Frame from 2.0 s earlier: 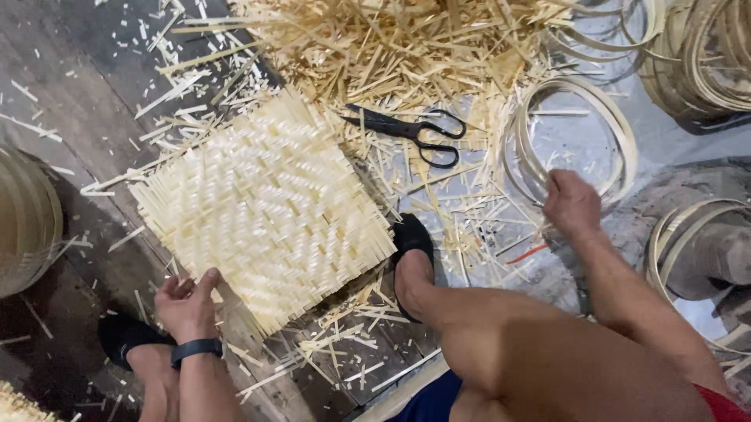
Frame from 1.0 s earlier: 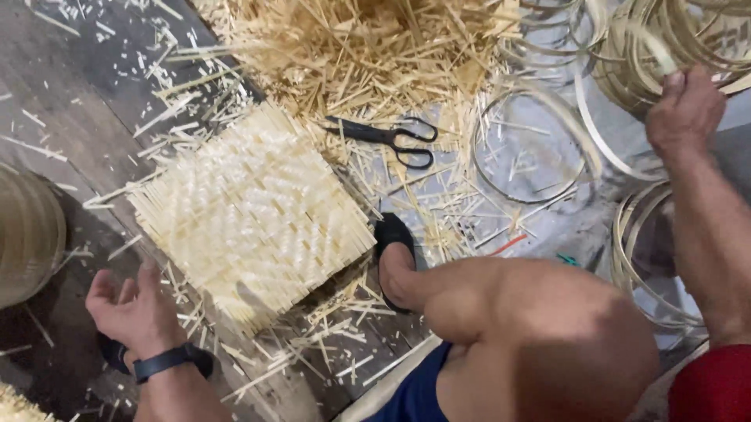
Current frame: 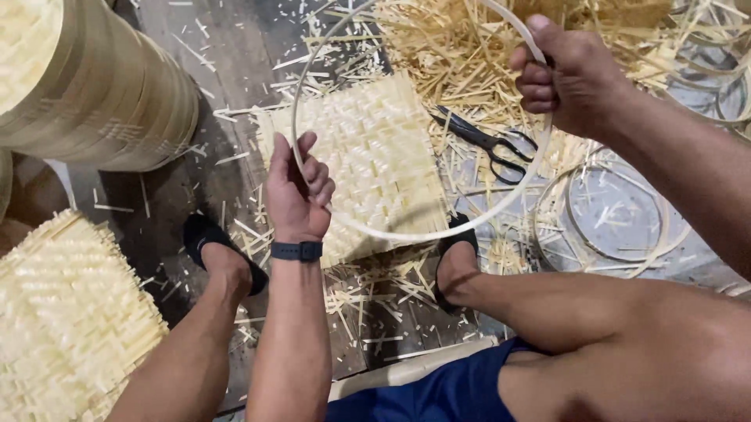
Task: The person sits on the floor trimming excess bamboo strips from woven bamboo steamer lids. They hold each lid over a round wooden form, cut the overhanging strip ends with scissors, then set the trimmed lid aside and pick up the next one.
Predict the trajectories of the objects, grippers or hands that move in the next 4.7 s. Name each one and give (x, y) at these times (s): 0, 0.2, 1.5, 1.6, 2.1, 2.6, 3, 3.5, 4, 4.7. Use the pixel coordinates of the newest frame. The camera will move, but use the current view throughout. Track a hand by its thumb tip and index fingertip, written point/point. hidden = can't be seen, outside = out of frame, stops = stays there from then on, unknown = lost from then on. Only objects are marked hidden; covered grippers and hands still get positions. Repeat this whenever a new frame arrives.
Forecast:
square woven bamboo mat: (354, 168) (354, 168) (354, 168) (354, 168) (354, 168) (354, 168) (354, 168) (373, 182) (370, 200) (372, 187)
thin bamboo hoop: (420, 115) (418, 120) (353, 167) (354, 170) (360, 172) (373, 183) (370, 187) (374, 194) (370, 200) (372, 187)
left hand: (283, 141)/(311, 140) (274, 151)/(297, 169) (291, 205)/(284, 206) (290, 205)/(280, 198) (301, 209)/(296, 207) (309, 211)/(301, 205) (301, 213)/(298, 212) (340, 115)/(334, 111) (342, 118)/(337, 130) (315, 162)/(306, 148)
right hand: (537, 20)/(521, 65) (521, 3)/(532, 50) (417, 143)/(417, 124) (416, 146)/(420, 132) (420, 142)/(428, 132) (434, 150)/(443, 146) (437, 150)/(442, 150) (361, 263)/(346, 222) (359, 124)/(355, 127) (427, 111)/(423, 116)

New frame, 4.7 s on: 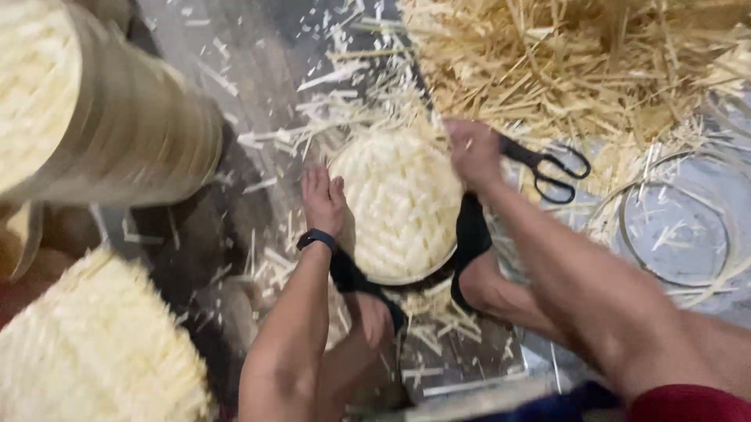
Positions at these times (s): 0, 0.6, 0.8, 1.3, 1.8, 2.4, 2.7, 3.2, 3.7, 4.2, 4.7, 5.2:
square woven bamboo mat: (395, 207) (389, 197) (389, 211) (403, 195) (407, 219) (404, 216) stops
thin bamboo hoop: (395, 209) (389, 197) (389, 211) (403, 195) (407, 219) (404, 216) stops
large black scissors: (532, 161) (532, 161) (532, 161) (532, 161) (525, 162) (508, 197) (493, 186) (491, 173) (490, 184) (468, 175) (466, 171) (481, 189)
round wooden form: hidden hidden hidden (404, 197) (405, 221) (402, 216) stops
left hand: (336, 181)/(326, 166) (301, 208)/(299, 217) (299, 214)/(319, 215) (314, 196)/(328, 192) (386, 168)/(375, 157) (405, 176)/(348, 181) (428, 183)/(363, 181) (441, 208)/(387, 170) (443, 214)/(390, 174) (440, 219)/(396, 176) (438, 243)/(414, 183) (439, 241)/(416, 186)
right hand: (454, 127)/(450, 132) (478, 181)/(481, 175) (460, 161)/(444, 179) (484, 157)/(464, 174) (546, 192)/(557, 163) (507, 216)/(531, 205) (507, 200)/(522, 200) (506, 180)/(525, 177) (509, 208)/(525, 182) (471, 201)/(505, 187) (479, 182)/(493, 170) (498, 209)/(511, 205)

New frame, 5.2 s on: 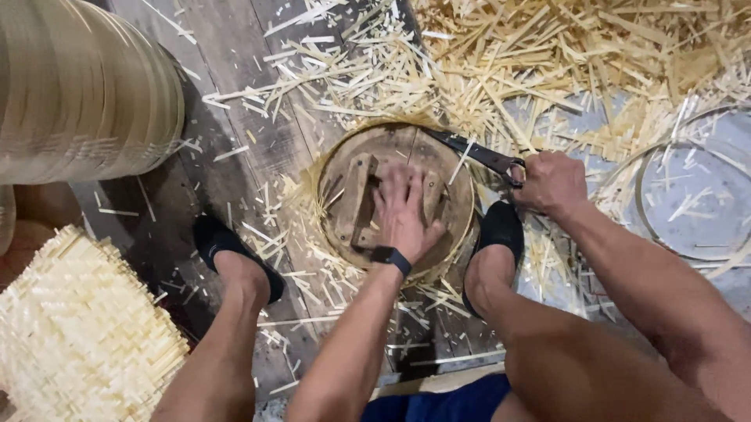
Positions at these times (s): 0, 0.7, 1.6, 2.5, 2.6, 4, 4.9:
large black scissors: (495, 162) (504, 148) (496, 146) (501, 146) (498, 152) (498, 142) (551, 114)
left hand: (440, 224)/(415, 163) (450, 195)/(385, 179) (437, 243)/(411, 192) (408, 240)/(406, 201) (439, 230)/(380, 177) (409, 250)/(424, 195) (413, 175)/(406, 179)
right hand: (515, 185)/(532, 179) (517, 165)/(546, 152) (524, 149)/(544, 142) (524, 160)/(543, 149) (525, 166)/(544, 147) (523, 159)/(541, 142) (557, 157)/(601, 133)

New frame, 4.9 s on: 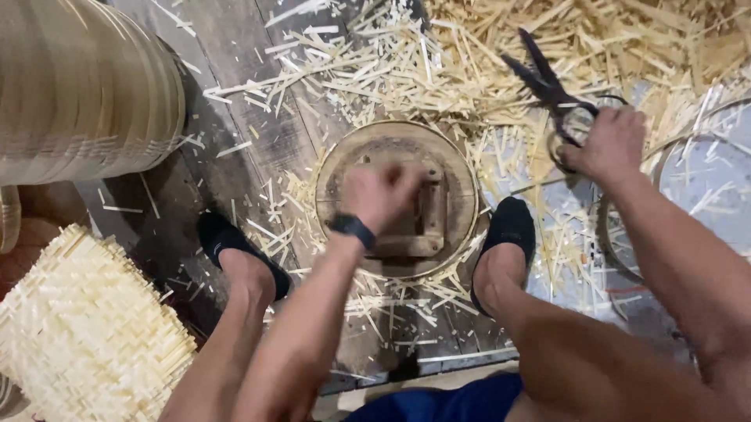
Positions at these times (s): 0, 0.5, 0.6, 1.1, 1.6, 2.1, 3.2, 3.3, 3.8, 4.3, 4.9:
square woven bamboo mat: (397, 199) (404, 201) (405, 200) (391, 200) (389, 197) (392, 173) (265, 156) (277, 153) (372, 194) (342, 143) outside
thin bamboo hoop: (397, 199) (404, 201) (405, 200) (391, 200) (389, 197) (392, 173) (265, 156) (277, 153) (372, 194) (342, 143) outside
round wooden form: (397, 199) (397, 199) (397, 199) (397, 199) (397, 199) (397, 199) (464, 201) (426, 193) (354, 206) stops
left hand: (412, 167)/(405, 171) (412, 121)/(398, 129) (414, 121)/(400, 126) (319, 176)/(316, 174) (334, 242)/(331, 244) (383, 246)/(376, 251) (163, 194)/(188, 182) (150, 157)/(202, 202) (340, 148)/(310, 128) (361, 236)/(378, 212) outside
right hand: (562, 145)/(608, 120) (467, 178)/(472, 182) (469, 179)/(474, 183) (461, 210)/(470, 206) (465, 211)/(470, 204) (471, 197)/(480, 197) (525, 183)/(484, 175) (494, 179)/(457, 177) (496, 197)/(484, 201) (487, 203)/(482, 209) (484, 201)/(484, 212)

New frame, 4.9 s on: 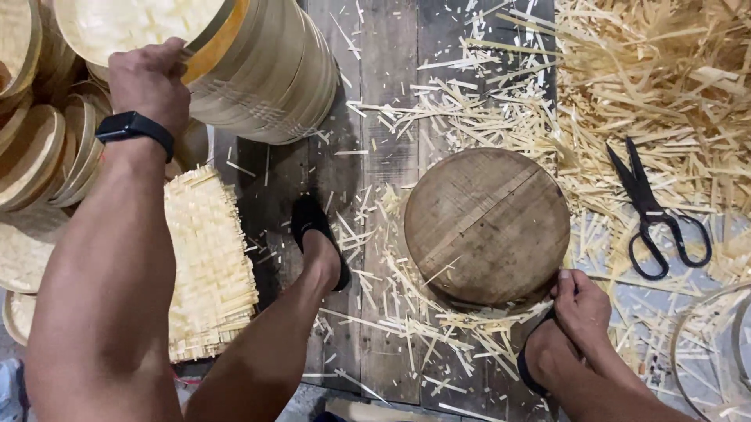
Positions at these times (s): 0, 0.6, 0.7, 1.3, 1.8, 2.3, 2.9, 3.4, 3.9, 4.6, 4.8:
square woven bamboo mat: (143, 6) (158, 29) (159, 60) (159, 60) hidden hidden hidden hidden hidden hidden hidden
thin bamboo hoop: (143, 6) (158, 29) (159, 60) (159, 60) hidden hidden hidden hidden hidden hidden hidden
thin bamboo hoop: (730, 358) (730, 358) (730, 358) (730, 358) (730, 358) (730, 358) (730, 358) (730, 358) (730, 358) (730, 358) outside
square woven bamboo mat: (188, 267) (188, 267) (188, 267) (160, 260) (160, 251) (465, 152) (499, 223) (507, 219) (492, 219) (485, 216) (496, 218)
left hand: (167, 68)/(183, 40) (193, 96)/(198, 65) (202, 103)/(173, 59) (242, 257)/(222, 241) (211, 268)/(205, 245) (405, 264)/(428, 233) (420, 226)/(409, 227) (459, 250)/(448, 243) (411, 232)/(398, 226) (417, 227)/(387, 207) (415, 204)/(366, 183)
right hand: (562, 272)/(556, 282) (567, 274)/(562, 284) (570, 274)/(566, 281) (569, 269)/(567, 274) (560, 259)/(559, 262) (624, 247)/(597, 239) (574, 247)/(596, 242) (501, 268)/(505, 235) (495, 271)/(495, 232) (724, 394)/(728, 400) outside

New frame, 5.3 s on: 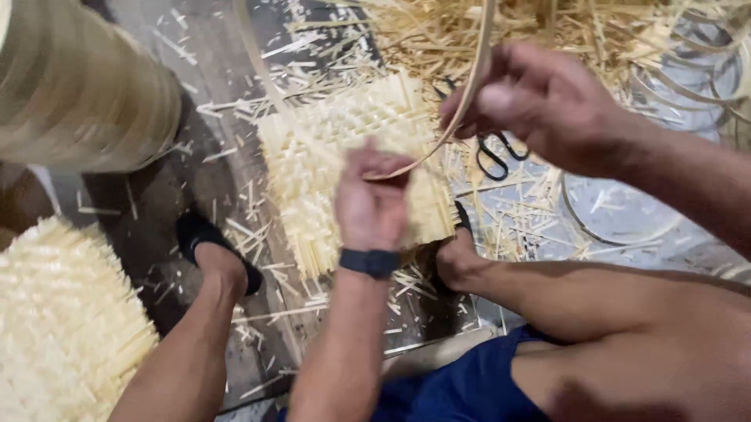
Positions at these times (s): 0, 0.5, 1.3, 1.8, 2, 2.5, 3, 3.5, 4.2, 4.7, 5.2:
thin bamboo hoop: (366, 59) (380, 141) (374, 153) (373, 157) (374, 148) (355, 169) (357, 177) (359, 169) (360, 184) (376, 172) (377, 181)
square woven bamboo mat: (356, 173) (356, 173) (356, 173) (356, 173) (356, 173) (356, 173) (356, 173) (356, 173) (356, 173) (366, 153) (371, 166)
left hand: (367, 151)/(373, 134) (248, 162)/(271, 164) (254, 142)/(273, 167) (259, 174)/(275, 189) (260, 173)/(276, 190) (280, 204)/(270, 190) (293, 208)/(286, 201) (295, 209)/(286, 202) (294, 211)/(282, 205) (331, 100)/(330, 95) (337, 104)/(338, 126)
right hand: (487, 100)/(463, 95) (450, 42)/(433, 74) (433, 98)/(418, 94) (435, 76)/(435, 110) (445, 63)/(456, 98) (413, 136)/(414, 119) (413, 144)/(416, 138) (418, 133)/(426, 127) (414, 154)/(421, 141) (357, 249)/(346, 204) (355, 100)/(361, 115)

